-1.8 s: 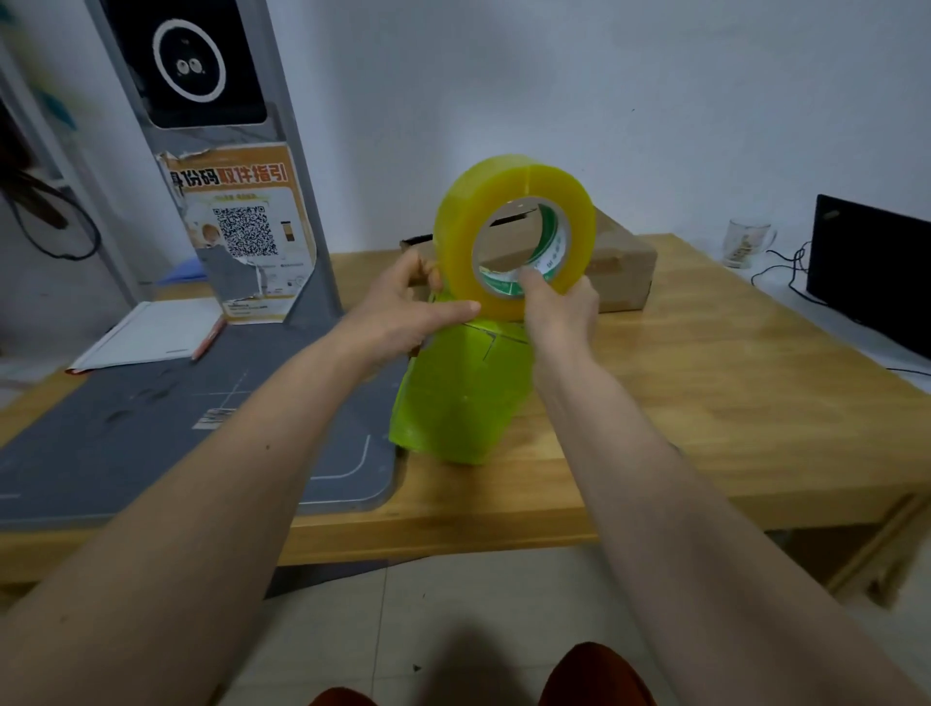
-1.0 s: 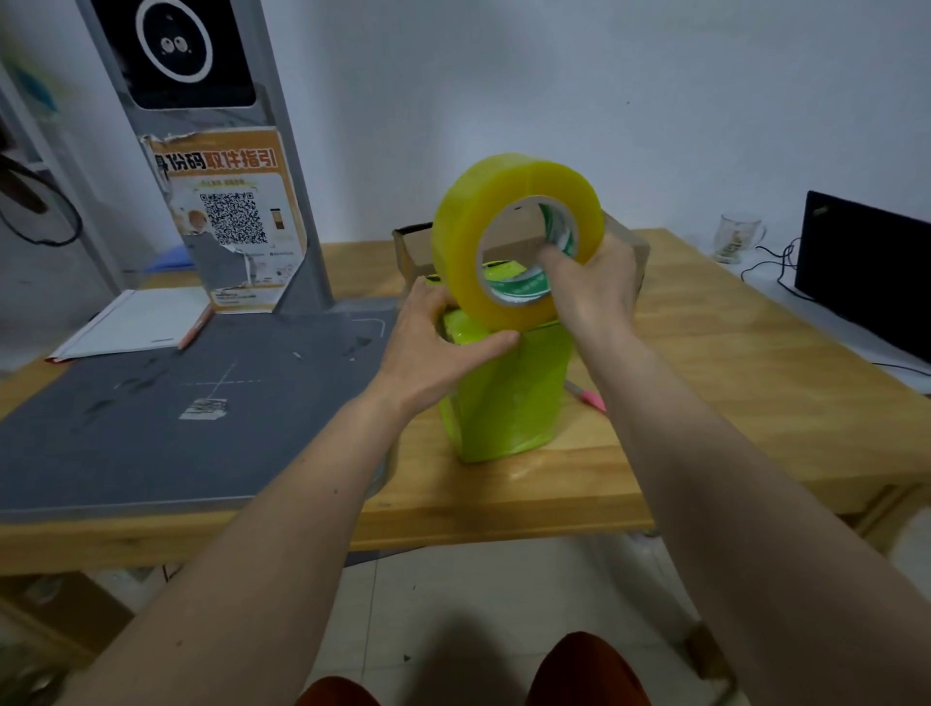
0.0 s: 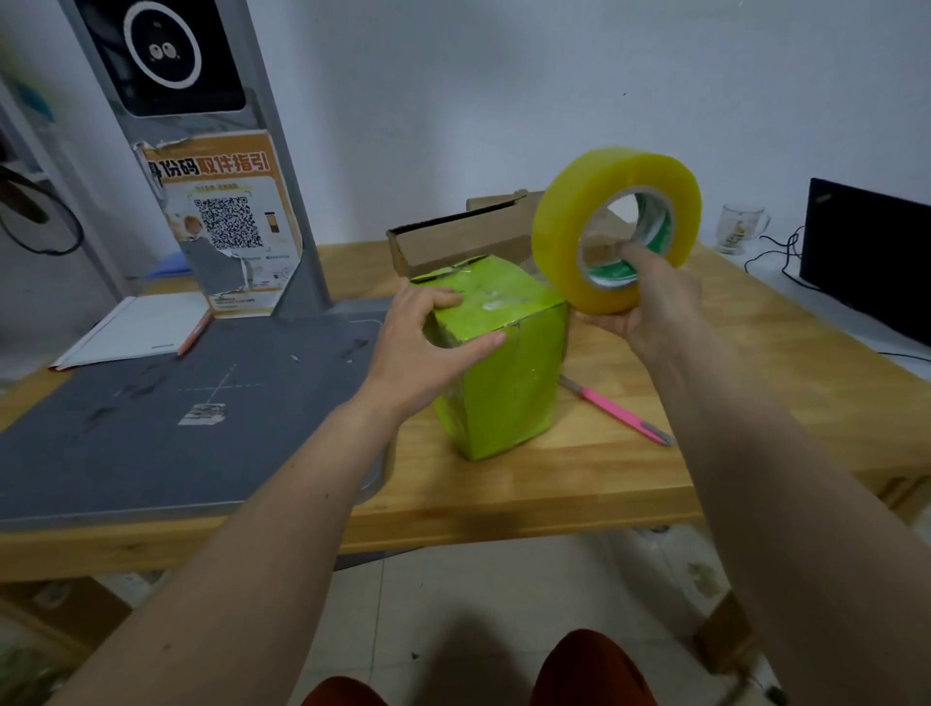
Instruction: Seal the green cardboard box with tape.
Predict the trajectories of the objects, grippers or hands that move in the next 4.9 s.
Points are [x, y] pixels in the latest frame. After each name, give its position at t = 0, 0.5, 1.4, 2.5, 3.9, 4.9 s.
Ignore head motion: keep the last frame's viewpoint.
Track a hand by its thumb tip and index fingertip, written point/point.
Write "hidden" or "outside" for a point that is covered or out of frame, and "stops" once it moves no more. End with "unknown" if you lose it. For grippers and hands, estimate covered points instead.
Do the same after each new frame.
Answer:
yellow packing tape roll: [615, 230] [613, 227] [619, 271] [536, 230] [509, 319] [496, 321]
green cardboard box: [495, 358] [501, 357] [503, 354] [495, 356] [499, 410] [500, 414]
left hand: [493, 336]/[459, 304] [493, 336]/[462, 303] [499, 341]/[464, 311] [476, 326]/[392, 268] [493, 416]/[448, 371] [505, 412]/[459, 358]
right hand: [608, 249]/[619, 255] [589, 256]/[601, 254] [597, 292]/[596, 291] [528, 272]/[538, 253] [514, 317]/[546, 334] [507, 323]/[523, 345]

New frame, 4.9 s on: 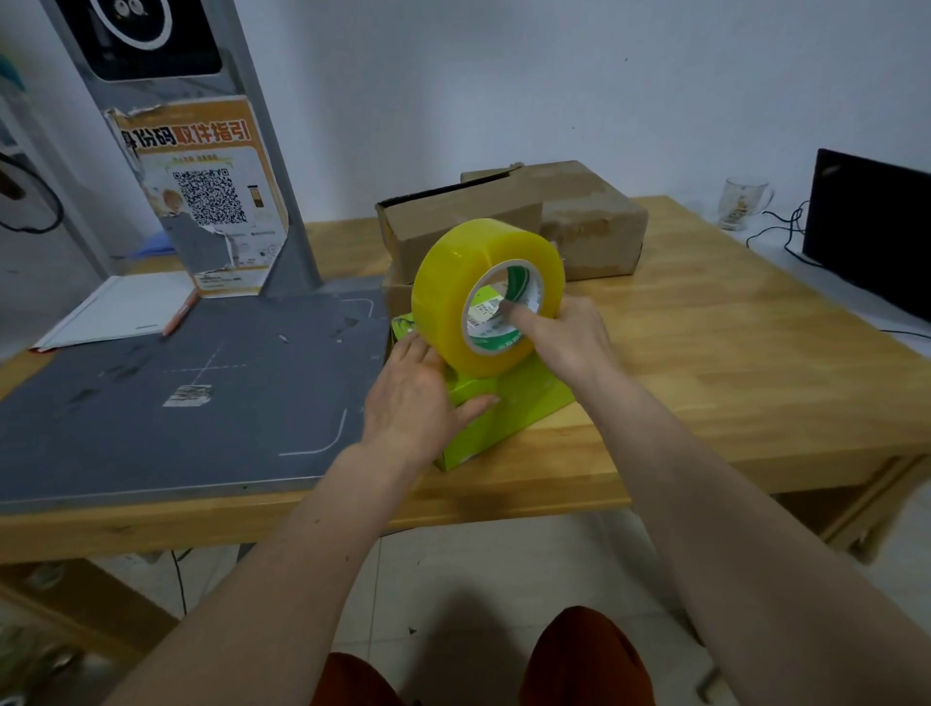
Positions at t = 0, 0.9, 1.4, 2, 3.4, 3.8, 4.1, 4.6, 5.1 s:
yellow packing tape roll: [487, 297] [568, 274] [618, 254] [642, 279] [627, 336] [626, 336] [630, 324] [623, 322] [551, 205]
green cardboard box: [492, 393] [498, 366] [497, 359] [497, 361] [485, 371] [481, 371] [474, 379] [467, 387] [526, 368]
left hand: [496, 392]/[450, 336] [533, 379]/[469, 284] [526, 387]/[465, 281] [535, 386]/[479, 283] [561, 377]/[506, 295] [556, 370]/[557, 312] [542, 377]/[566, 328] [441, 353]/[371, 327] [475, 360]/[453, 319]
right hand: [499, 299]/[516, 322] [568, 270]/[582, 285] [624, 250]/[630, 249] [599, 292]/[592, 299] [602, 347]/[607, 367] [593, 360]/[583, 364] [596, 351]/[580, 350] [582, 351]/[578, 349] [573, 236]/[646, 208]

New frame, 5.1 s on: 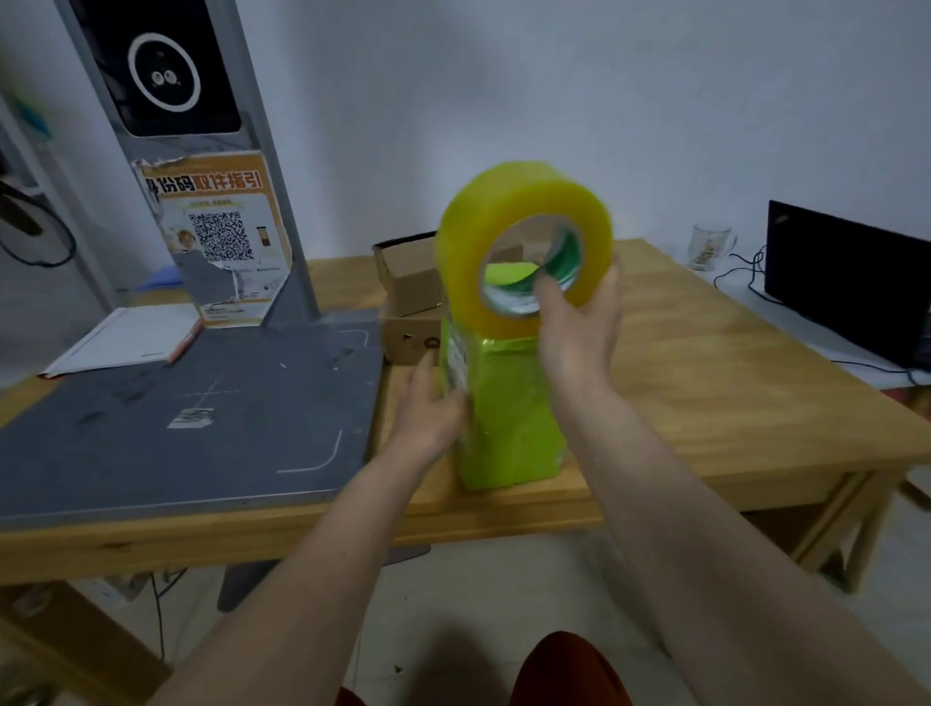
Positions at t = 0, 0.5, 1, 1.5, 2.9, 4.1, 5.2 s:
yellow packing tape roll: [524, 249] [499, 261] [569, 246] [534, 253] [491, 264] [505, 330] [506, 313]
green cardboard box: [506, 390] [519, 394] [521, 381] [519, 387] [475, 379] [495, 416] [498, 408]
left hand: [460, 382]/[442, 346] [528, 371]/[473, 309] [514, 377]/[471, 294] [515, 374]/[491, 330] [469, 359]/[411, 293] [515, 399]/[470, 397] [531, 355]/[521, 322]
right hand: [542, 275]/[604, 252] [521, 277]/[539, 277] [585, 258]/[599, 244] [550, 270]/[552, 276] [502, 280]/[526, 257] [513, 315]/[519, 308] [569, 292]/[565, 276]

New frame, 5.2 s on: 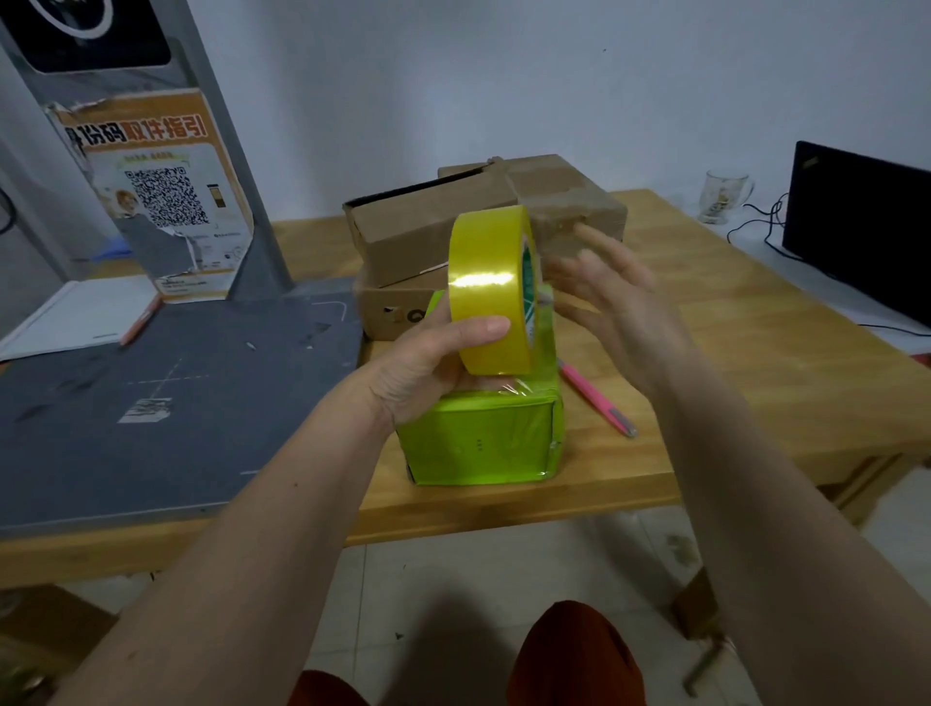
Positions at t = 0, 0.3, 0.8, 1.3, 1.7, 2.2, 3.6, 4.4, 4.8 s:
yellow packing tape roll: [495, 290] [495, 290] [496, 289] [503, 285] [505, 285] [495, 280] [461, 260] [292, 297] [251, 356]
pink utility knife: [596, 399] [581, 387] [627, 358] [625, 411] [623, 385] [673, 377] [630, 429] stops
left hand: [526, 349]/[515, 297] [532, 351]/[507, 281] [539, 351]/[509, 274] [531, 343]/[508, 268] [535, 348]/[500, 265] [533, 342]/[495, 263] [503, 307]/[457, 246] [327, 347]/[312, 286] [291, 405]/[234, 323]
right hand: [572, 258]/[568, 239] [593, 399]/[596, 386] [632, 373]/[627, 329] [588, 401]/[578, 382] [597, 371]/[591, 365] [677, 378]/[664, 340] [500, 440]/[479, 388] [347, 389]/[345, 375] [323, 427]/[315, 420]

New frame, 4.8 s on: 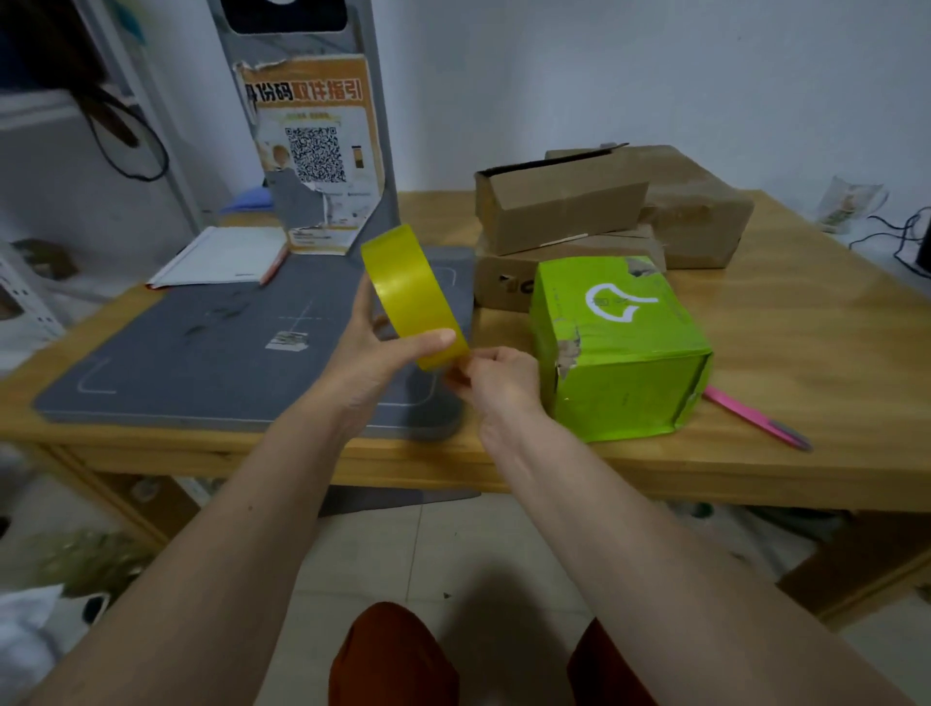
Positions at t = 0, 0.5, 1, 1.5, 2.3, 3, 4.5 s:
yellow packing tape roll: [413, 297] [422, 312] [435, 336] [441, 343] stops
green cardboard box: [618, 346] [618, 346] [618, 346] [618, 346] [616, 348] [687, 351] [391, 140]
left hand: [460, 340]/[403, 265] [443, 357]/[385, 262] [446, 395]/[455, 345] [458, 410]/[395, 328] [608, 366]/[584, 358] [672, 443]/[610, 297] [367, 146]/[378, 162]
right hand: [459, 372]/[458, 362] [454, 369]/[456, 361] [471, 405]/[457, 396] [472, 423]/[465, 428] [662, 326]/[663, 342] [788, 294]/[767, 269] [679, 165]/[640, 187]

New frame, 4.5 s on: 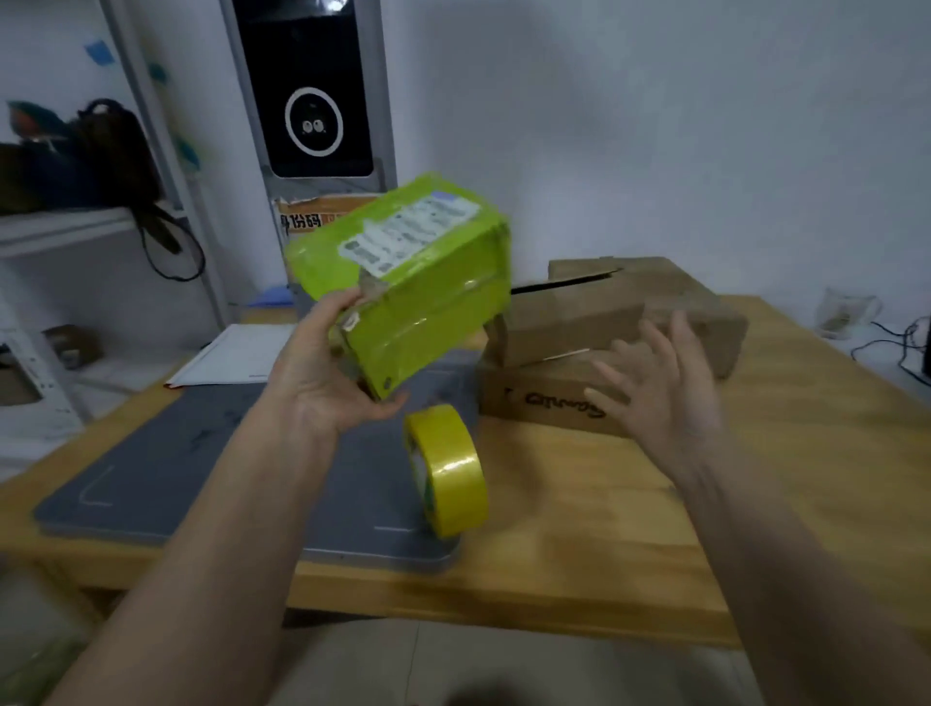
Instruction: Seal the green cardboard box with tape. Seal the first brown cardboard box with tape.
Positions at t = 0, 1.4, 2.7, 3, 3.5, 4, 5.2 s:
green cardboard box: [403, 282] [374, 368] stops
long narrow brown cardboard box: [567, 317] [582, 321] [629, 424] [612, 428] [621, 454] [612, 444] [618, 530]
left hand: [380, 298]/[388, 310] [531, 302]/[507, 330] [644, 468]/[598, 434] [622, 476]/[614, 467] [702, 546]/[579, 461] [699, 499]/[603, 467] [647, 563]/[621, 478]
right hand: [667, 316]/[633, 322] [592, 342]/[628, 316] [638, 472]/[619, 435] [609, 553]/[627, 429] [683, 594]/[611, 493] [685, 483]/[628, 476] [658, 458]/[656, 475]

